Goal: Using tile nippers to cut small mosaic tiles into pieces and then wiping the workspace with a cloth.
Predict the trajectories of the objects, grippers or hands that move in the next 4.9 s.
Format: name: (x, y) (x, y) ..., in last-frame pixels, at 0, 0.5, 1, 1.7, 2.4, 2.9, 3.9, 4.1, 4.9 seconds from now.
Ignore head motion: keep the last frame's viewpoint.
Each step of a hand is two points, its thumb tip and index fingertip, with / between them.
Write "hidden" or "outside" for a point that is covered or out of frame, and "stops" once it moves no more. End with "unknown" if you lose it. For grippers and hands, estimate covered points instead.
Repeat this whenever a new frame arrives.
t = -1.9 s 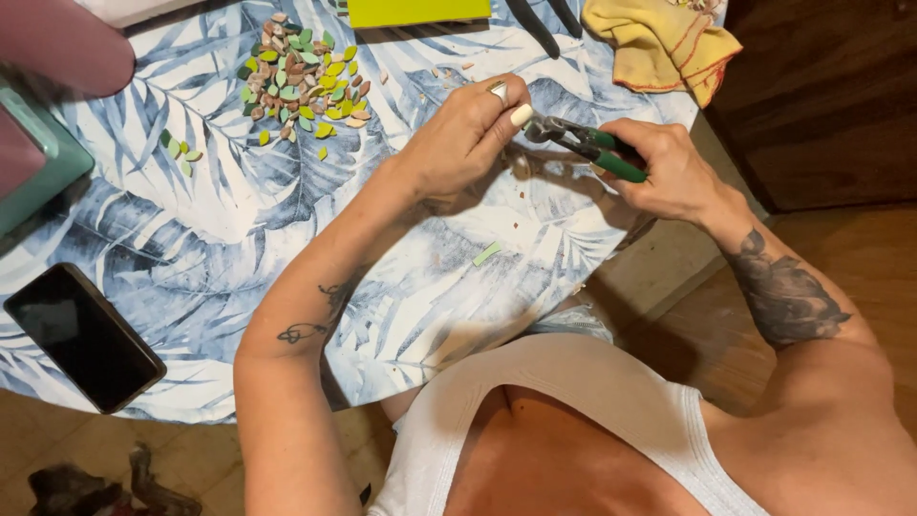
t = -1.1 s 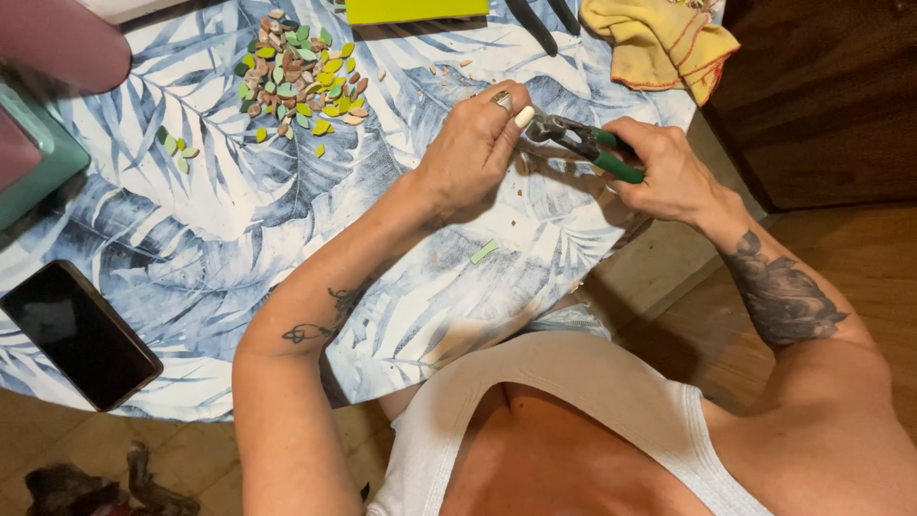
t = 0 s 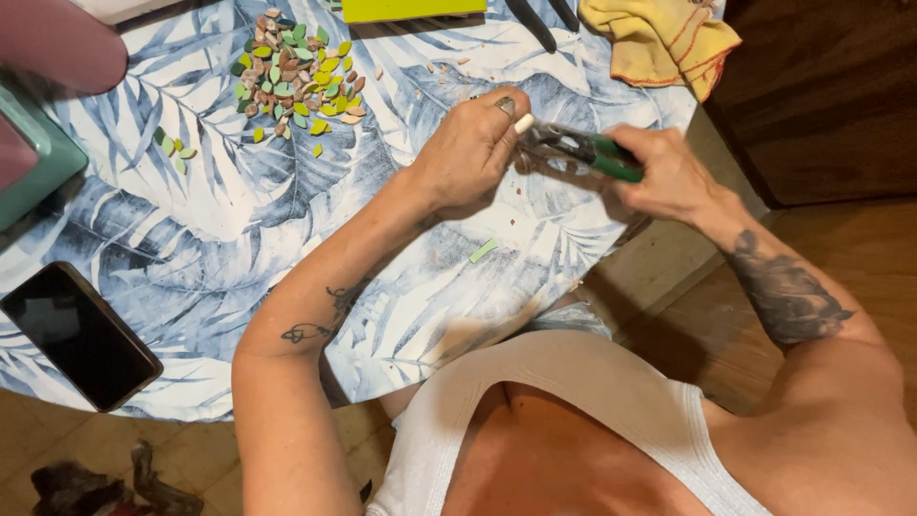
green-handled tile nippers: (580, 148) (581, 145) (582, 144) (582, 147) (582, 138) (584, 142) (607, 110) stops
light green tile strip: (483, 251) (483, 251) (483, 251) (483, 251) (483, 251) (483, 251) hidden hidden (521, 105)
left hand: (518, 124)/(517, 143) (528, 114)/(514, 142) (525, 117)/(510, 134) (518, 126)/(514, 133) (519, 113)/(516, 130) (523, 114)/(514, 133) (482, 242)/(468, 240) (489, 248)/(484, 244) (519, 113)/(517, 84)
right hand: (616, 172)/(602, 163) (616, 181)/(595, 147) (615, 176)/(594, 143) (611, 175)/(596, 151) (621, 167)/(607, 151) (613, 176)/(595, 138) (599, 160)/(595, 133) (600, 162)/(595, 133) (602, 162)/(598, 122)

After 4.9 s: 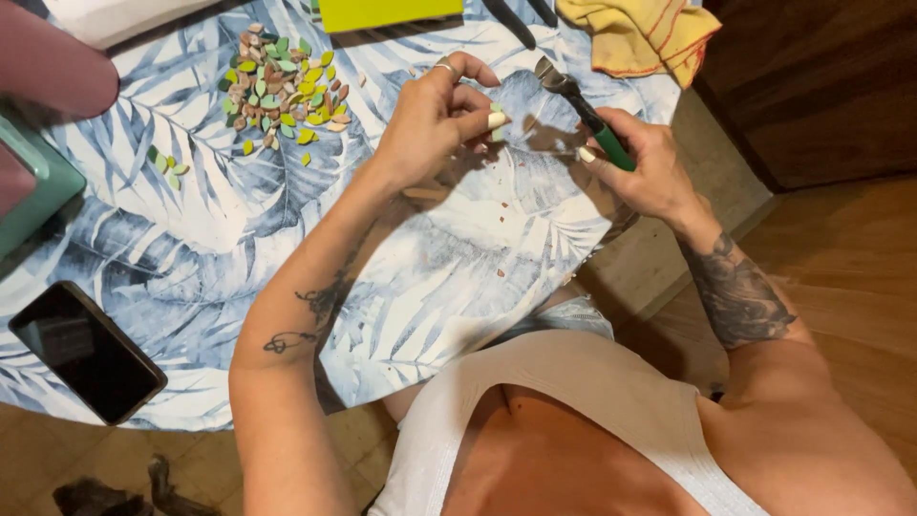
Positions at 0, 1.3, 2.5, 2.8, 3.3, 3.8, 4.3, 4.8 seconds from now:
green-handled tile nippers: (585, 110) (572, 125) (579, 119) (575, 120) (567, 129) (559, 129) (557, 128) (564, 132)
left hand: (498, 116)/(494, 87) (504, 105)/(511, 91) (502, 101)/(512, 85) (497, 105)/(498, 83) (498, 98)/(505, 87) (501, 102)/(502, 90) (496, 100)/(500, 92) (484, 95)/(484, 115)
right hand: (587, 160)/(580, 120) (608, 163)/(594, 146) (599, 159)/(592, 136) (596, 165)/(590, 135) (592, 169)/(584, 140) (582, 165)/(574, 129) (581, 167)/(572, 121) (592, 164)/(576, 137)

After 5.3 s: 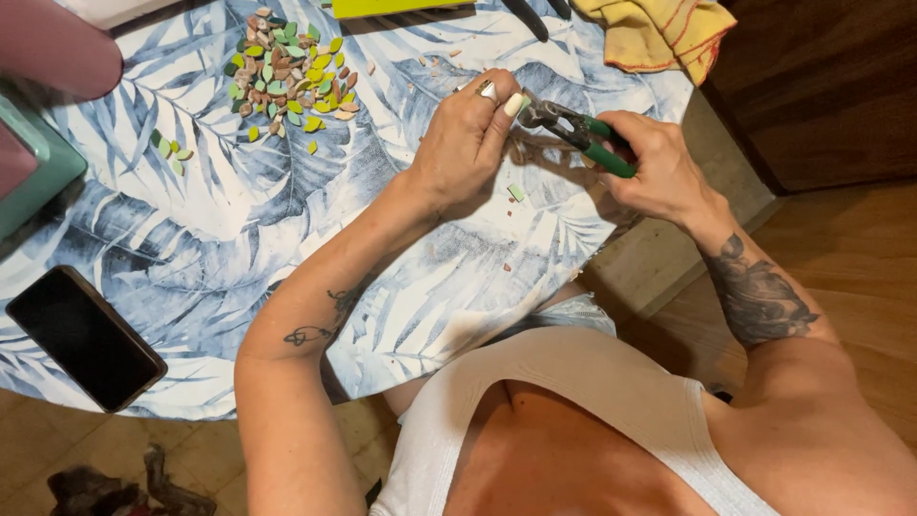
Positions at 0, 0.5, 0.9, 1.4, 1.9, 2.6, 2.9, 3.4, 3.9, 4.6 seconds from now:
light green tile strip: (524, 103) (525, 106) (526, 111) (526, 112) (528, 113) (523, 123) stops
left hand: (515, 100)/(516, 120) (516, 102)/(514, 122) (517, 109)/(517, 125) (517, 112)/(516, 124) (520, 105)/(526, 129) (512, 121)/(508, 131) (504, 126)/(504, 133) stops
right hand: (608, 159)/(591, 129) (608, 161)/(591, 135) (606, 167)/(593, 145) (604, 168)/(589, 143) (612, 166)/(599, 150) (609, 167)/(589, 129) (611, 167)/(593, 145) (612, 168)/(590, 137) stops

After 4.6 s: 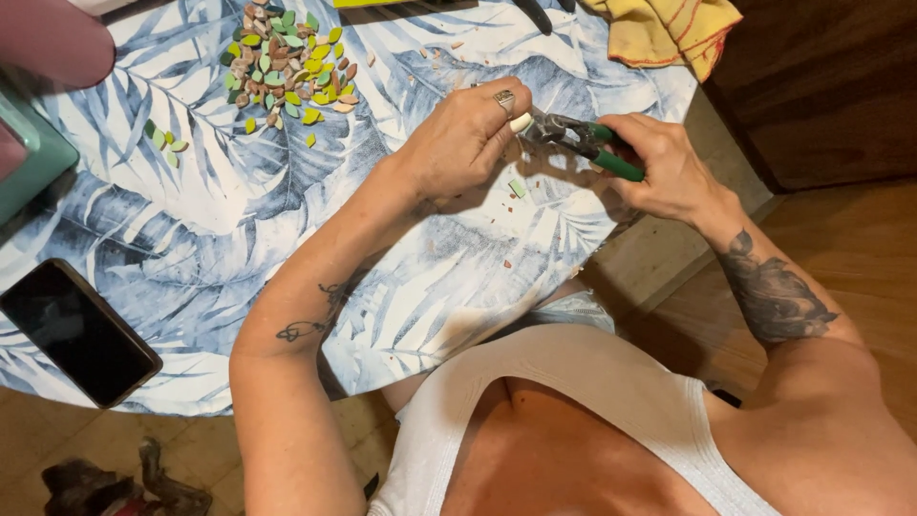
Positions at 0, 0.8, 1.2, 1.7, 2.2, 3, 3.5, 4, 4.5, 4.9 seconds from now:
green-handled tile nippers: (580, 140) (583, 141) (581, 142) (585, 145) (587, 146) (598, 85) (609, 82) (601, 85) (611, 93) (594, 97)
light green tile strip: (526, 128) (529, 124) (531, 115) (535, 120) (536, 122) (542, 112) (549, 124) stops
left hand: (509, 129)/(509, 128) (512, 123)/(515, 139) (525, 110)/(523, 125) (532, 110)/(531, 133) (530, 113)/(525, 137) (534, 116)/(549, 136) (543, 121)/(542, 145) (536, 135)/(541, 150) (551, 124)/(554, 156) (544, 133)/(528, 155)
right hand: (610, 170)/(593, 131) (618, 169)/(597, 137) (611, 173)/(595, 131) (615, 176)/(595, 135) (612, 174)/(598, 147) (549, 130)/(559, 89) (551, 138)/(557, 91) (562, 154)/(563, 93) (550, 141)/(562, 97) (551, 148)/(556, 97)

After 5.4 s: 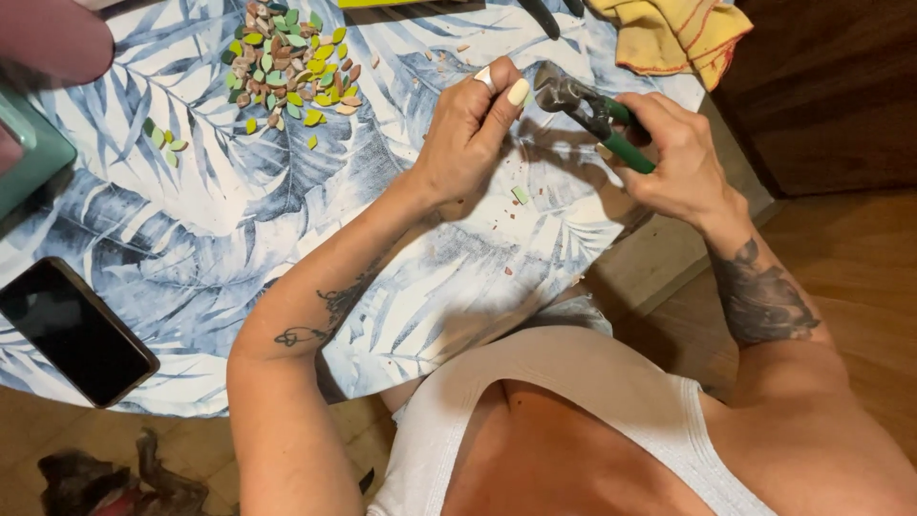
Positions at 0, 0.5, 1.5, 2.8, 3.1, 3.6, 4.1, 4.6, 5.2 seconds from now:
green-handled tile nippers: (592, 113) (581, 120) (583, 132) (587, 138) (584, 139) (585, 136) (583, 136) (587, 139) (588, 144)
light green tile strip: (526, 95) (522, 98) (523, 105) (531, 114) (530, 119) (531, 108) (529, 112) (534, 113) (531, 127)
left hand: (523, 90)/(517, 117) (517, 87)/(510, 114) (516, 87)/(509, 123) (529, 103)/(520, 130) (515, 118)/(516, 129) (524, 105)/(521, 117) (526, 99)/(523, 125) (530, 101)/(529, 125) (515, 128)/(517, 138)
right hand: (616, 151)/(610, 99) (605, 157)/(593, 105) (611, 160)/(594, 129) (619, 166)/(601, 131) (616, 165)/(599, 133) (617, 163)/(602, 136) (619, 162)/(602, 129) (619, 164)/(605, 147) (626, 167)/(603, 136)

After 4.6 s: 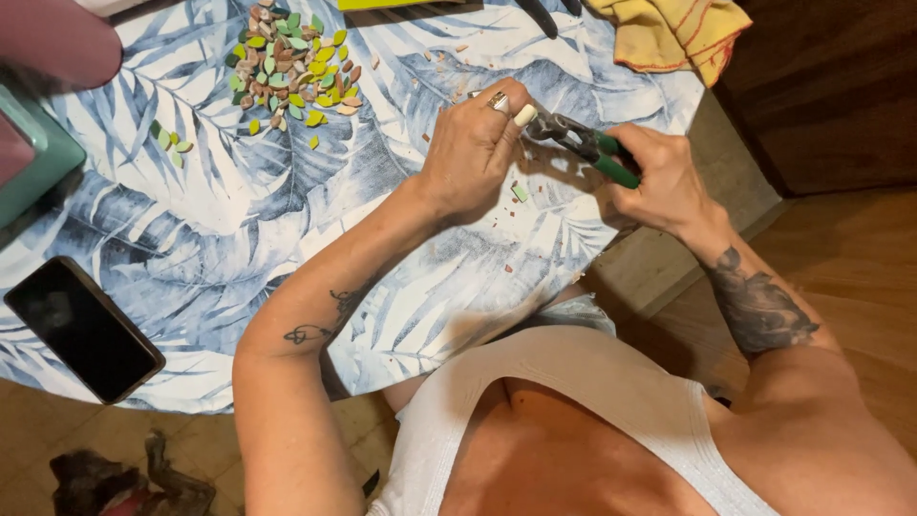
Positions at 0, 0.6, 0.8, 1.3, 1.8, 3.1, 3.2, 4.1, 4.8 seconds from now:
light green tile strip: (532, 118) (528, 132) (527, 131) (527, 136) (528, 125) stops
left hand: (527, 106)/(526, 129) (513, 133)/(515, 142) (517, 129)/(510, 141) (515, 130)/(513, 140) (522, 115)/(516, 141) (523, 116)/(528, 134) (524, 117)/(526, 134) (528, 115)/(532, 134) (524, 115)/(527, 141)

